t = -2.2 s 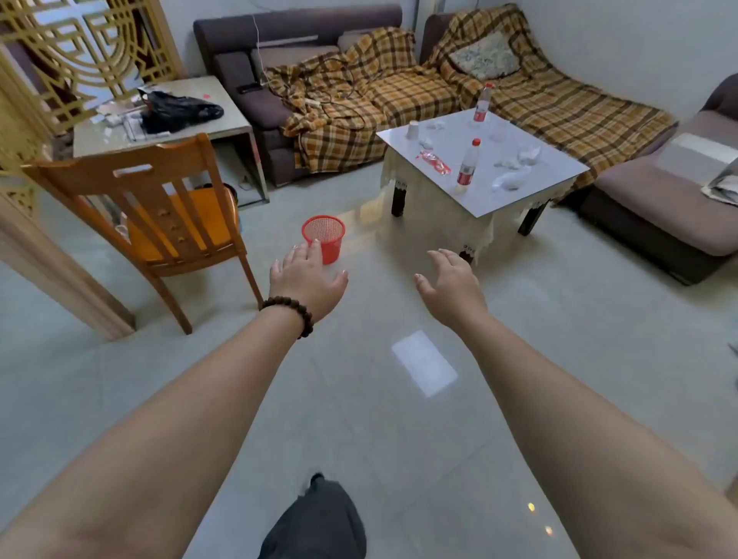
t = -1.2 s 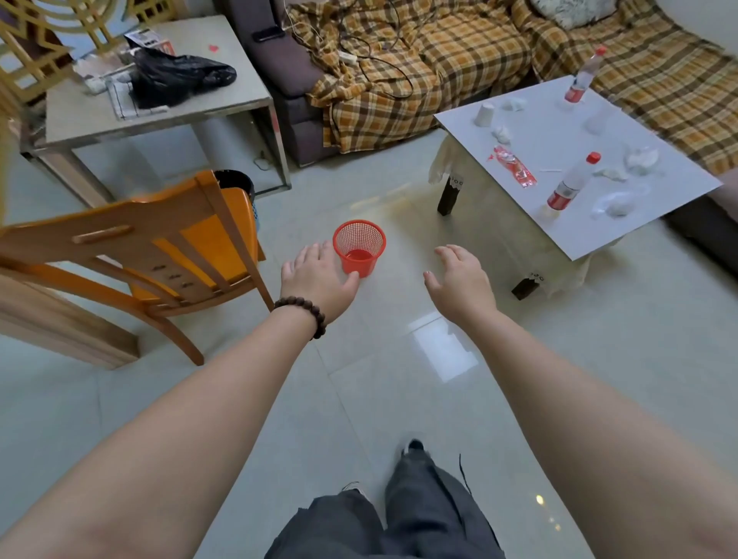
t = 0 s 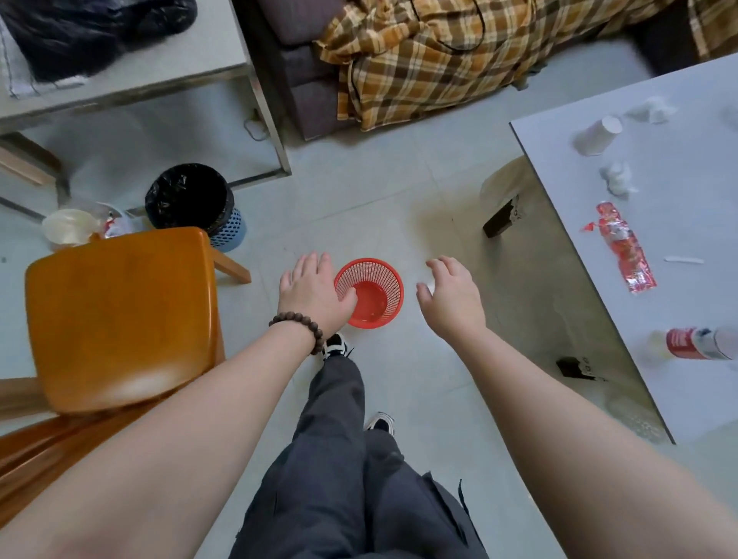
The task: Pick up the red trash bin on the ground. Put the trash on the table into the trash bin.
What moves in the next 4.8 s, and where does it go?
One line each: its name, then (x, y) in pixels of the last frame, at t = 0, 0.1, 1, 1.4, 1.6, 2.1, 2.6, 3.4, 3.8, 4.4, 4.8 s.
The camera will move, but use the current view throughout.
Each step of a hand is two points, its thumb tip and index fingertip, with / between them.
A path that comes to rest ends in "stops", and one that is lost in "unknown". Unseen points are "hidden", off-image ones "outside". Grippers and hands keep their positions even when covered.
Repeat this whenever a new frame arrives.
red mesh trash bin: (369, 293) (369, 293) (369, 297) (372, 291) (383, 265) (426, 154) (468, 88) (573, 59) (577, 50) (570, 52) (632, 48)
white paper cup: (598, 135) (598, 135) (598, 135) (598, 135) (598, 135) (598, 135) (598, 135) (598, 135) (598, 135) (624, 99) (664, 27)
left hand: (350, 283)/(323, 249) (347, 265)/(323, 233) (352, 284)/(337, 263) (350, 279)/(338, 260) (349, 247)/(345, 228) (369, 105)/(374, 80) (403, 16)/outside outside outside outside outside
right hand: (422, 280)/(432, 259) (417, 264)/(426, 246) (393, 294)/(404, 273) (398, 282)/(408, 262) (415, 257)/(423, 235) (494, 137)/(498, 97) (560, 75)/(576, 21) (665, 55)/(681, 15) (640, 87)/(652, 76) (627, 95)/(631, 92) (661, 30)/(677, 19)

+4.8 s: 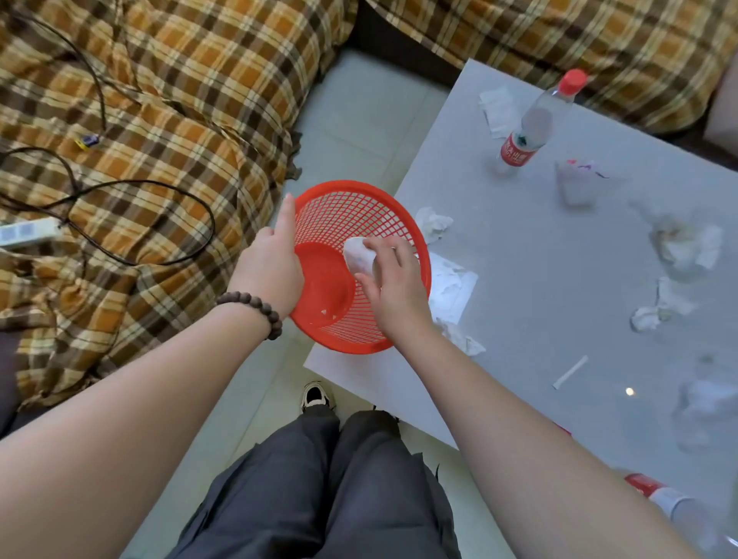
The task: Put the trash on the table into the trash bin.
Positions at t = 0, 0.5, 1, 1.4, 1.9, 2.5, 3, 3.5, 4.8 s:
red mesh trash bin: (351, 267) (362, 258) (361, 259) (392, 256) (446, 292) (446, 287) (459, 284) (481, 297) (302, 187)
white paper cup: (361, 256) (355, 276) (366, 283) (382, 276) (428, 307) (440, 307) (452, 302) hidden (300, 198)
crumpled white tissue: (460, 338) (460, 338) (439, 331) (483, 280) (408, 315) (423, 326) (437, 322) (452, 326) (279, 206)
red snack wrapper: (531, 424) (531, 424) (531, 424) (531, 424) (531, 424) (512, 417) (519, 374) (468, 278) (326, 186)
crumpled white tissue: (434, 224) (434, 224) (434, 224) hidden hidden hidden hidden hidden (418, 228)
left hand: (285, 247)/(284, 188) (300, 238)/(301, 180) (302, 235)/(309, 184) (331, 231)/(337, 172) (384, 260)/(396, 201) (397, 254)/(412, 200) (410, 251)/(427, 198) (422, 257)/(439, 194) (246, 163)/(248, 118)
right hand: (360, 272)/(366, 242) (410, 279)/(430, 248) (444, 339)/(440, 327) (481, 278)/(477, 273) (439, 293)/(461, 259) (478, 406)/(507, 384) (521, 374)/(526, 366) (482, 283)/(496, 250) (416, 241)/(413, 223)

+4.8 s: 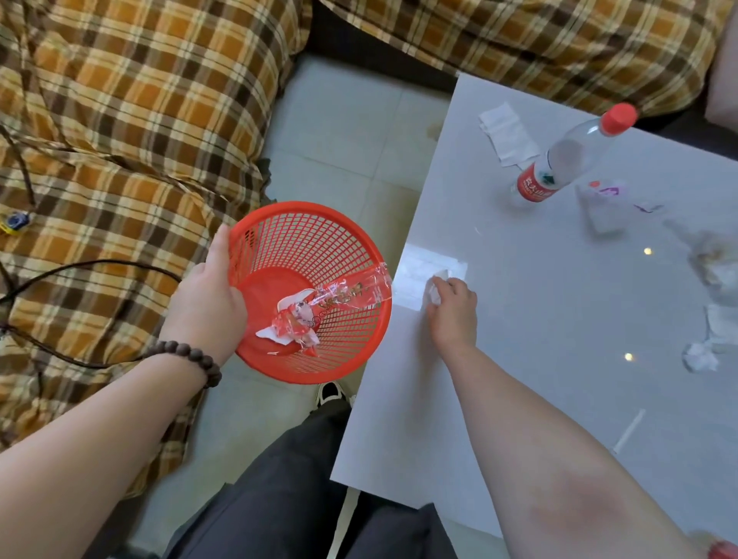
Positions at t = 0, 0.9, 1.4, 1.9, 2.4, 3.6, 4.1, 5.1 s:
red mesh trash bin: (303, 293) (455, 306) (532, 352) (641, 476) (623, 458) outside outside outside
white paper cup: (303, 310) hidden hidden hidden (630, 468) hidden hidden hidden
crumpled white tissue: (280, 332) (407, 359) (474, 403) (615, 541) (608, 506) outside outside outside
red snack wrapper: (338, 299) (579, 329) (597, 399) outside (724, 501) outside outside outside
crumpled white tissue: (437, 288) (452, 248) (494, 346) (623, 482) (616, 453) outside outside outside
small white paper stick: (628, 431) (628, 431) (628, 431) (628, 431) (644, 418) (704, 490) hidden hidden
left hand: (226, 280)/(219, 220) (358, 286)/(354, 195) (442, 329)/(456, 241) (579, 478)/(578, 404) (576, 458)/(588, 396) (702, 535)/(735, 456) (694, 537)/(724, 453) outside
right hand: (438, 307)/(431, 284) (453, 273)/(455, 220) (611, 380)/(641, 335) (696, 499)/(710, 457) (604, 444)/(644, 420) outside/(722, 493) outside outside

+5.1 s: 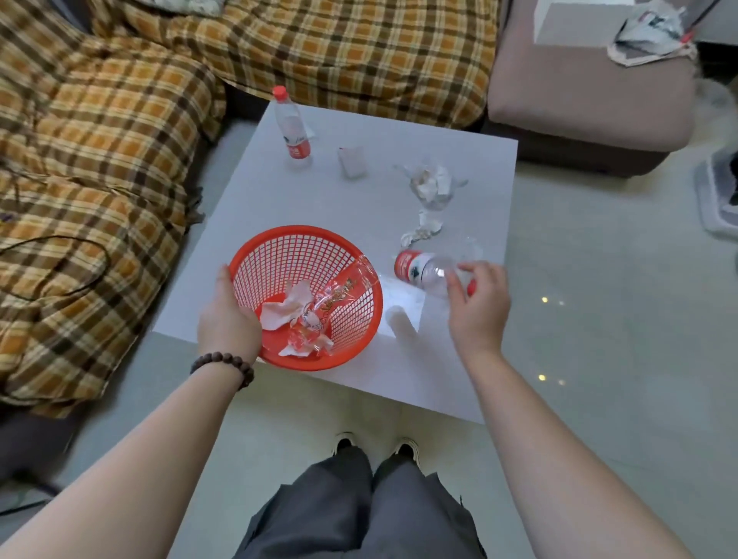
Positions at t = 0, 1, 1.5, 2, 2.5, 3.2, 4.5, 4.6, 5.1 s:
red mesh trash bin: (303, 299) (332, 290) (420, 293) (591, 304) (547, 242) (435, 185) (573, 355) (570, 357) (514, 279)
red snack wrapper: (336, 300) (347, 331) (456, 318) (630, 320) (580, 252) (465, 174) (547, 321) (544, 321) (506, 248)
plastic bottle with red cap: (434, 273) (344, 295) (419, 288) (567, 295) (527, 242) (420, 196) (552, 374) (548, 374) (494, 301)
clear plastic bag: (467, 250) (467, 250) (467, 250) (467, 250) (467, 250) (467, 250) (467, 250) (469, 283) (448, 188)
left hand: (237, 307)/(220, 265) (258, 287)/(254, 241) (346, 290)/(341, 243) (515, 319)/(495, 271) (490, 262)/(465, 227) (412, 227)/(374, 208) (642, 395)/(629, 428) (635, 397)/(620, 430) (556, 326)/(528, 348)
right hand: (451, 273)/(456, 270) (355, 266)/(387, 224) (492, 301)/(500, 256) (673, 290)/(668, 241) (603, 223)/(593, 182) (467, 154)/(435, 129) (470, 265)/(453, 286) (468, 259)/(458, 280) (443, 179)/(433, 189)

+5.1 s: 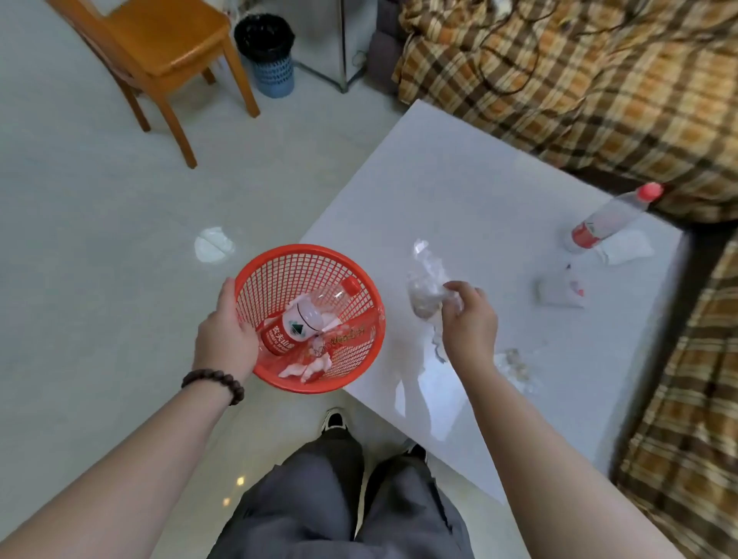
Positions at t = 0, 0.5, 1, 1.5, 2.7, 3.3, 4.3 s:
red mesh trash bin: (307, 319) (414, 311) (366, 317) (344, 328) (476, 323) (438, 337) (475, 349)
red snack wrapper: (346, 335) (486, 324) (407, 329) (381, 338) hidden (474, 347) hidden
plastic bottle with red cap: (308, 318) (452, 288) (371, 312) (349, 321) (484, 323) (447, 329) hidden
clear plastic bag: (428, 285) (444, 353) (403, 364) (372, 351) (555, 416) (492, 374) (568, 484)
twisted white tissue: (439, 340) (439, 340) (439, 340) (436, 321) (454, 332) (426, 349) (447, 358)
plastic bag of used tissues: (515, 369) (515, 369) (515, 369) (515, 369) (515, 369) (502, 368) (491, 313)
left hand: (237, 316)/(230, 274) (342, 297)/(342, 252) (304, 314)/(302, 276) (284, 328)/(279, 286) (408, 305)/(406, 258) (384, 333)/(381, 292) (404, 326)/(408, 269)
right hand: (453, 301)/(443, 287) (408, 327)/(405, 292) (463, 339)/(479, 314) (444, 352)/(436, 333) (506, 318)/(517, 287) (486, 383)/(503, 351) (529, 343)/(524, 329)

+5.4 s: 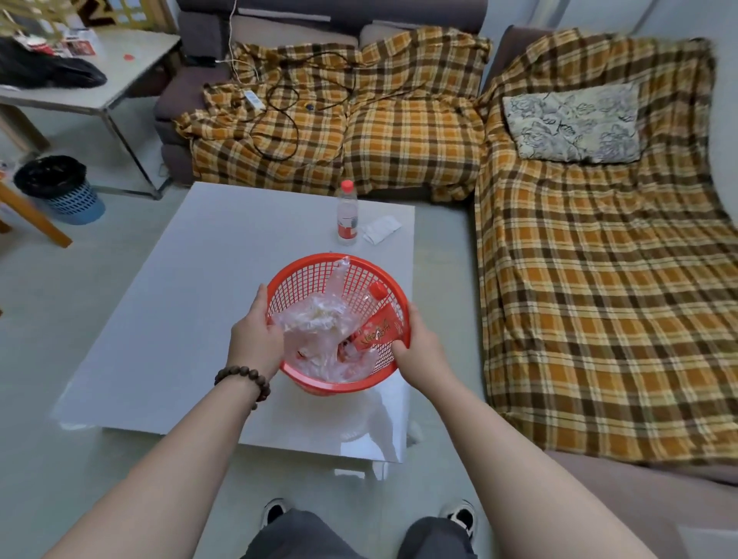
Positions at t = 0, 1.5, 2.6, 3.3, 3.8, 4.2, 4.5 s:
red mesh trash bin: (337, 324) (354, 213) (349, 304) (350, 307) (334, 241) (342, 241) (337, 244)
red snack wrapper: (375, 331) (379, 207) (347, 282) (348, 286) (336, 209) (346, 212) (345, 221)
plastic bottle with red cap: (364, 302) (360, 191) (329, 291) (330, 294) (328, 252) (326, 217) (322, 222)
clear plastic bag: (334, 367) (366, 245) (380, 299) (382, 304) (368, 255) hidden hidden
plastic bag of used tissues: (317, 324) (334, 236) (350, 335) (350, 340) (326, 283) (337, 285) (333, 278)
translucent container with purple print: (338, 270) (338, 270) (338, 270) (313, 243) (325, 225) (344, 247) (343, 248)
left hand: (273, 314)/(265, 278) (314, 236)/(289, 214) (361, 333)/(327, 345) (365, 342)/(329, 354) (333, 282)/(289, 281) (332, 276)/(298, 277) (332, 276)/(297, 280)
right hand: (397, 341)/(408, 296) (395, 199)/(379, 172) (339, 262)/(314, 251) (323, 251)/(296, 232) (338, 235)/(298, 210) (352, 256)/(306, 226) (344, 185)/(319, 151)

